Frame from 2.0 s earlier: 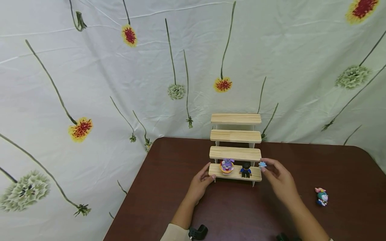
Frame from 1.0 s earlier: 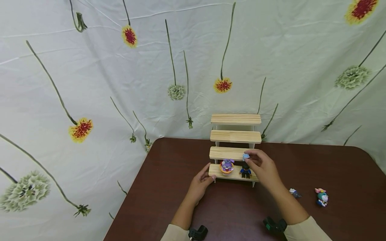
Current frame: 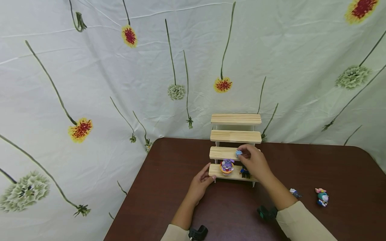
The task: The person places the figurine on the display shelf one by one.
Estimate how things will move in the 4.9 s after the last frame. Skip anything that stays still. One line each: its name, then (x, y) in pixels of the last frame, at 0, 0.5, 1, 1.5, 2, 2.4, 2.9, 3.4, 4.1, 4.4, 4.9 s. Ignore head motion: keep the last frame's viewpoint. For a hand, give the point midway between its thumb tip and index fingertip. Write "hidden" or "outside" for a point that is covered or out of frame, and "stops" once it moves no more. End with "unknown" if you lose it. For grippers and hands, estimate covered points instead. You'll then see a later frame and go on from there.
right hand: (230, 153) (229, 153) (229, 152) (231, 151) (237, 150) (244, 151) (255, 153) (266, 157) (278, 166) (282, 171) (283, 180)

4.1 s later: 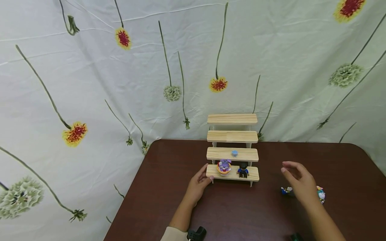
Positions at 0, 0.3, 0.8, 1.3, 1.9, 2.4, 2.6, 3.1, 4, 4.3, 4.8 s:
figurine with dark blue hat: (287, 191) (287, 191) (287, 191) (287, 191) (291, 191) (292, 191) (291, 191) (292, 191) (292, 186) (291, 183) (289, 179)
right hand: (274, 165) (279, 170) (280, 178) (279, 183) (278, 187) (277, 188) (277, 187) (279, 185) (279, 182) (279, 179) (279, 175)

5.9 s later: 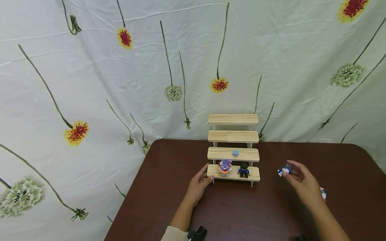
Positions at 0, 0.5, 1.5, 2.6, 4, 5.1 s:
figurine with dark blue hat: (285, 171) (281, 165) (270, 154) (254, 141) (243, 133) (242, 134)
right hand: (276, 166) (272, 160) (261, 149) (246, 136) (234, 131) (244, 130)

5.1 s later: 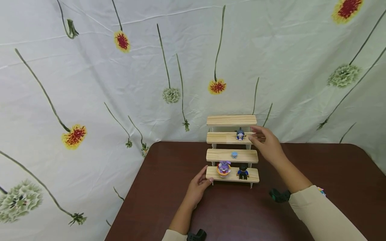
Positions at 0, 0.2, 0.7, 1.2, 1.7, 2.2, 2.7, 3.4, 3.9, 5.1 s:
right hand: (243, 131) (248, 132) (261, 138) (272, 144) (288, 150) (301, 159) (308, 171) (311, 186) (310, 189) (309, 189)

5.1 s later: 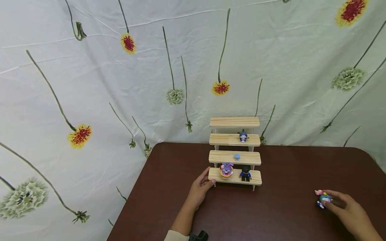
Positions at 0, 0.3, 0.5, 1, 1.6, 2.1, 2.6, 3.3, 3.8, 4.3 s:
figurine with teal and yellow hat: (324, 199) (323, 197) (321, 194) (314, 187) (307, 179) (301, 171) (294, 161) (285, 147) (277, 140) (269, 130)
right hand: (313, 193) (311, 190) (311, 188) (303, 183) (295, 174) (289, 166) (282, 158) (274, 144) (266, 137) (258, 128)

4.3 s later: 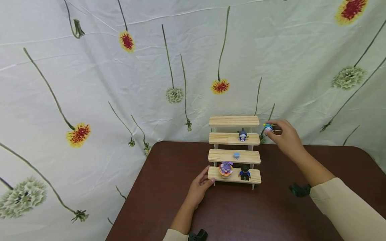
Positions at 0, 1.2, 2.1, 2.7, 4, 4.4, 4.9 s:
figurine with teal and yellow hat: (268, 129) (254, 116) stops
right hand: (258, 127) (244, 114) (244, 115) (249, 113) (273, 129) (279, 136) (287, 145)

